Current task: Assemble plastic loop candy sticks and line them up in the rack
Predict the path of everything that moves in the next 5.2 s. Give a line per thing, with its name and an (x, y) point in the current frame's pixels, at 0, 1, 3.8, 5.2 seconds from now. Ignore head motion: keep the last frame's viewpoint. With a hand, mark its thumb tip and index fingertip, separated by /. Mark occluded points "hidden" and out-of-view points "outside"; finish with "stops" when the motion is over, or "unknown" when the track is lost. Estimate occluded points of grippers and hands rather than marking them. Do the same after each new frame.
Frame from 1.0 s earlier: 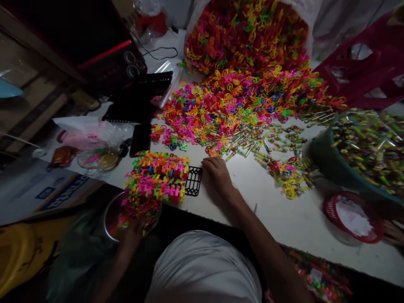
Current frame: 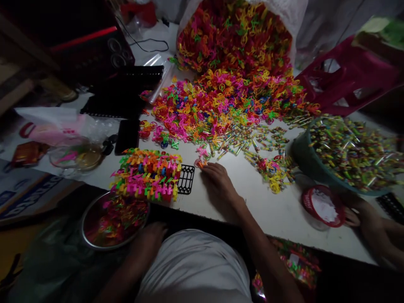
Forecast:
orange and blue plastic toy bike: (201, 163) (223, 175) (234, 183) hidden
left hand: (172, 230)/(175, 227) (226, 179)/(223, 179) (233, 185)/(229, 189) (215, 172)/(215, 163)
right hand: (208, 174)/(202, 167) (234, 189)/(233, 182) (230, 195)/(229, 193) (255, 174)/(253, 164)

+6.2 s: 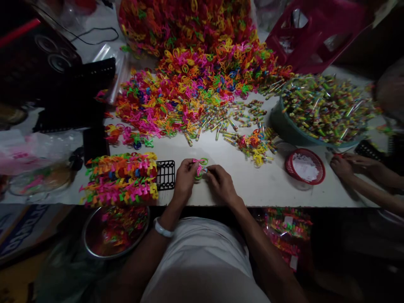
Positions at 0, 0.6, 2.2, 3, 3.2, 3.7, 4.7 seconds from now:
pink-wheeled plastic toy bike: hidden hidden hidden (190, 155) (197, 159) (198, 164) (198, 164)
left hand: (200, 162)/(198, 162) (200, 162)/(198, 163) (200, 186)/(202, 176) (188, 176)/(190, 165) (191, 172)/(191, 160) (192, 179)/(193, 168) (191, 180)/(192, 171)
right hand: (209, 173)/(206, 171) (208, 174)/(204, 170) (115, 144)/(109, 139) (195, 157)/(190, 149) (204, 167)/(199, 158) (206, 143)/(200, 137) (215, 125)/(221, 122)

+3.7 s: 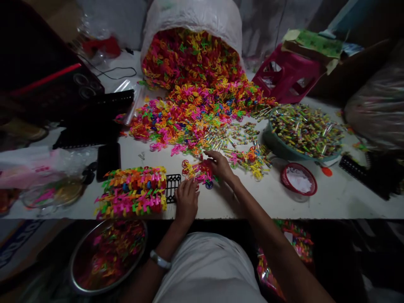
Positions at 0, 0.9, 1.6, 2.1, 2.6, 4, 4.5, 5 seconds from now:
pink-wheeled plastic toy bike: (202, 178) (202, 178) (202, 178) hidden hidden (215, 188) (212, 186) (212, 185)
wrapped candy stick: hidden hidden hidden hidden hidden (228, 182) (219, 187) (217, 188)
wrapped candy stick: hidden hidden (218, 164) (230, 171) (245, 181) (231, 186) (225, 189) (223, 190)
right hand: (210, 158)/(204, 152) (216, 142)/(221, 140) (209, 169)/(211, 166) (228, 178)/(228, 173) (236, 183)/(230, 184) (226, 185)/(221, 180) (219, 191)/(218, 187) (217, 191)/(215, 188)

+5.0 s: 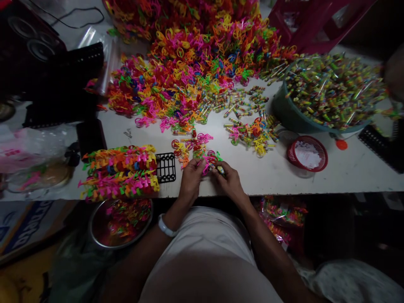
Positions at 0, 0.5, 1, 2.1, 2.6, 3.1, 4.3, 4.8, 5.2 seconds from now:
pink-wheeled plastic toy bike: (208, 163) (212, 159) hidden hidden (172, 209) hidden hidden hidden hidden
green and blue plastic toy bike: (198, 162) (198, 162) (198, 162) (198, 162) (198, 162) (198, 162) (210, 150) (209, 156) (210, 160)
wrapped candy stick: (220, 169) (228, 167) hidden (198, 165) (217, 163) hidden (222, 156) (216, 169) (216, 162)
left hand: (208, 159)/(207, 161) (210, 157)/(212, 158) (199, 145)/(198, 138) unknown
right hand: (214, 170)/(211, 167) (223, 166)/(220, 163) (208, 142)/(206, 134) (186, 172)/(188, 167) (207, 166)/(208, 159) (205, 163)/(209, 154) (218, 155)/(215, 152) (208, 170)/(209, 167) (215, 165)/(214, 158)

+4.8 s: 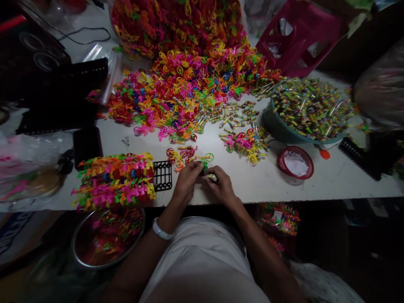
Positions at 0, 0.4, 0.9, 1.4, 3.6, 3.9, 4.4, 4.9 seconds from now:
yellow and pink plastic toy bike: (181, 157) (181, 157) (181, 157) (181, 157) (186, 155) (195, 167) (201, 171) (194, 173)
left hand: (206, 163)/(204, 164) (205, 165)/(205, 166) (205, 166)/(206, 167) (204, 169)/(204, 173) (134, 227)/(131, 224) (189, 190)/(190, 184) (196, 173)/(196, 167) (196, 170)/(194, 170)
right hand: (205, 177)/(206, 175) (212, 172)/(210, 166) (209, 172)/(209, 171) (207, 181)/(202, 180) (191, 161)/(192, 157) (199, 176)/(200, 172) (206, 175)/(202, 170) (216, 175)/(209, 165)

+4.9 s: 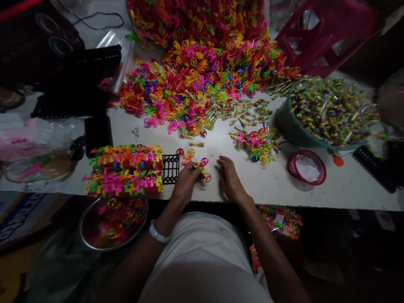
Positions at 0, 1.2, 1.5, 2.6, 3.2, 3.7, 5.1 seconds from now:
yellow and pink plastic toy bike: (203, 169) (206, 168) (207, 170) (208, 164) (212, 168) stops
right hand: (224, 173)/(217, 162) (211, 176)/(208, 174) (211, 177)/(208, 175) (218, 169)/(217, 158) (216, 169)/(215, 168) (215, 169)/(212, 170) (218, 171)/(220, 168)

